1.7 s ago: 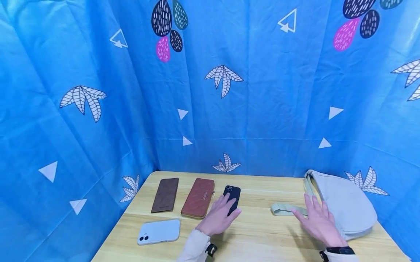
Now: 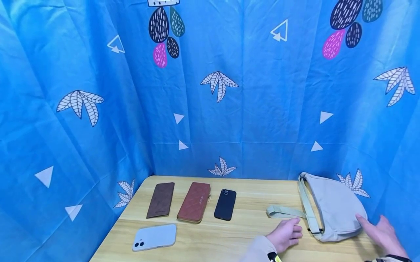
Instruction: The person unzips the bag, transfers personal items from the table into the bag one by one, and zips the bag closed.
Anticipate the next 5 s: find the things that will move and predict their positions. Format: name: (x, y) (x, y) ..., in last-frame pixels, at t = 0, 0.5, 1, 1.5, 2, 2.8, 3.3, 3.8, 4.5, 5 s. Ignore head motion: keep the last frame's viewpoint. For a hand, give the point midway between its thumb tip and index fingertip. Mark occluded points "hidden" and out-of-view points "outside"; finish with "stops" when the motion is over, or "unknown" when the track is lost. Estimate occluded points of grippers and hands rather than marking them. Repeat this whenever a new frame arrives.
light gray shoulder bag: (333, 207) (333, 207) (332, 208) (329, 211) (326, 211) (326, 210) (326, 214) (323, 220) (317, 221) (304, 218)
left hand: (298, 222) (304, 223) (309, 228) (313, 235) (322, 241) (294, 210) (275, 198) (272, 193) (269, 194) (258, 193)

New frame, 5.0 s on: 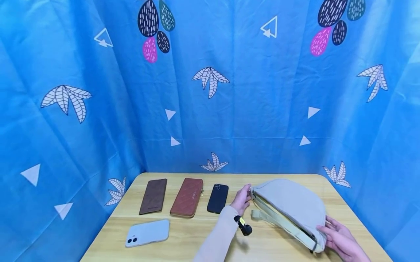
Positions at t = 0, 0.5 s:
light gray shoulder bag: (291, 210) (282, 207)
right hand: (320, 222) (311, 219)

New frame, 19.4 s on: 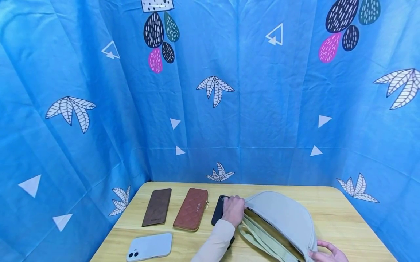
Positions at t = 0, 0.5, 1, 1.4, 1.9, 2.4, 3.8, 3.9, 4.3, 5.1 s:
left hand: (243, 209) (241, 208) (239, 208) (237, 207) (236, 207) (233, 205) (234, 201) (235, 200) (249, 215) (266, 243)

